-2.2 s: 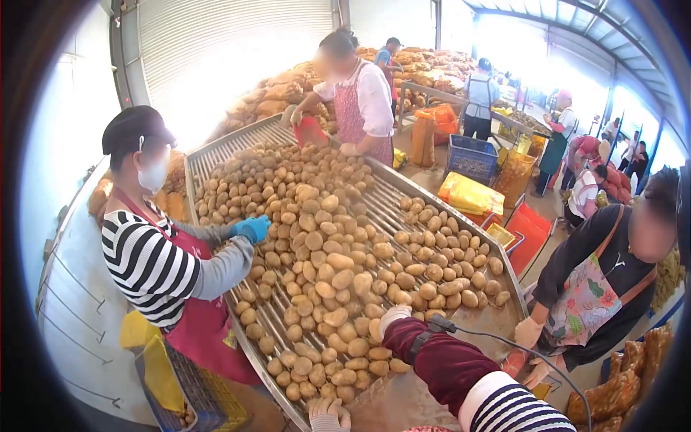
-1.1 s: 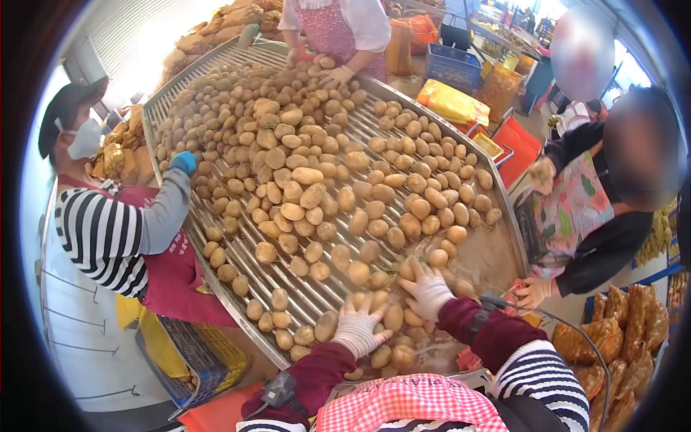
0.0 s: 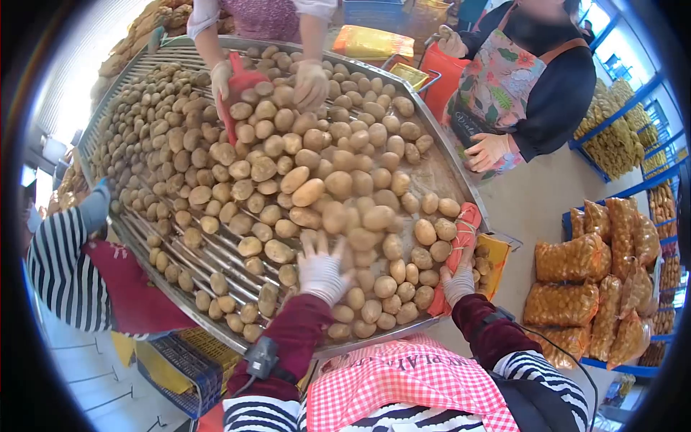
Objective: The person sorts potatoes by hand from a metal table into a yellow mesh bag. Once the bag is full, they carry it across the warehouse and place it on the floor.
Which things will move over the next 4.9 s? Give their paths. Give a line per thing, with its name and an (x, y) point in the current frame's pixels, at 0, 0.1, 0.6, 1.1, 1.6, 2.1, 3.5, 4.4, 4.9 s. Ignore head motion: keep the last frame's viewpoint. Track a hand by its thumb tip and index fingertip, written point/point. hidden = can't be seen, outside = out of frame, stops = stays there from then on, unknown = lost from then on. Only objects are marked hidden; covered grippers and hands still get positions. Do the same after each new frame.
large oval potato: hidden hidden hidden (428, 269) (401, 307) (373, 341) (313, 387) hidden hidden
left hand: (349, 271)/(338, 241) (350, 288)/(342, 257) (367, 325)/(366, 300) (330, 331)/(319, 314) (398, 320)/(388, 295) (401, 347)/(388, 323) (292, 378)/(301, 359) (281, 424)/(269, 420) (289, 420)/(281, 418)
right hand: (443, 271)/(468, 247) (443, 272)/(468, 247) (429, 244)/(431, 222) (439, 257)/(411, 253) (399, 295)/(383, 307) (371, 342)/(363, 334) (315, 352)/(300, 329) (281, 395)/(290, 382) (290, 370)/(304, 364)

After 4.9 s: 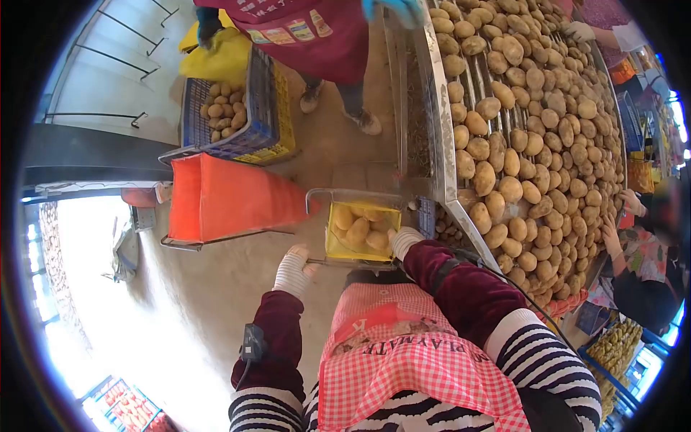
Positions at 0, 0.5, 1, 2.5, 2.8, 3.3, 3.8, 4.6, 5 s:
yellow mesh bag: (362, 231) (366, 211) (360, 187) (600, 431) hidden hidden (637, 320) (648, 337) (634, 359)
large pale potato: hidden hidden hidden hidden hidden hidden hidden (656, 333) (646, 312)
left hand: (316, 266)/(309, 255) (295, 265)/(293, 265) (307, 151)/(318, 162) unknown
right hand: (386, 229)/(397, 238) (392, 219)/(402, 230) (387, 201)/(394, 213) (618, 408)/(597, 418) unknown

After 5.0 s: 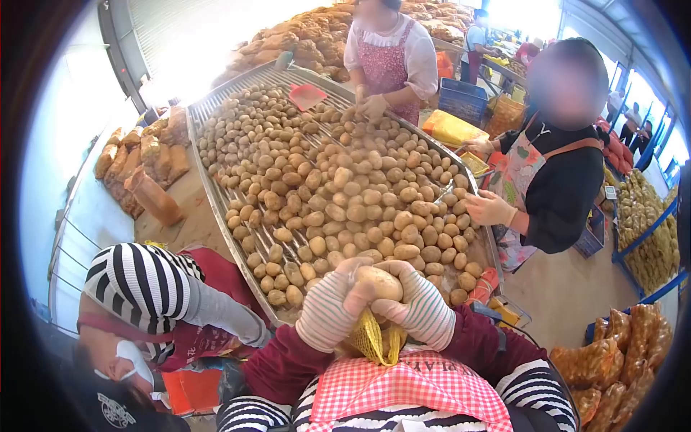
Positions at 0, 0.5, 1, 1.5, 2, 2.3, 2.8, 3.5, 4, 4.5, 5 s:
yellow mesh bag: (376, 335) (372, 325) (352, 301) (359, 305) (344, 317) (331, 323) (328, 319) (324, 343) outside hidden (598, 408)
large pale potato: (378, 284) (375, 284) (402, 299) hidden hidden hidden hidden hidden hidden hidden hidden
left hand: (370, 282)/(370, 263) (347, 266)/(352, 246) (309, 300)/(303, 282) (292, 320)/(290, 307) (293, 308)/(292, 302) (290, 344)/(290, 331) (266, 327)/(279, 327) (282, 308)/(299, 310) outside outside (587, 407)/(589, 404)
right hand: (371, 308)/(375, 270) (392, 296)/(371, 269) (408, 312)/(380, 280) (418, 351)/(409, 320) (396, 342)/(385, 318) (363, 351)/(349, 327) (384, 373)/(375, 338) (382, 350)/(383, 332) outside unknown

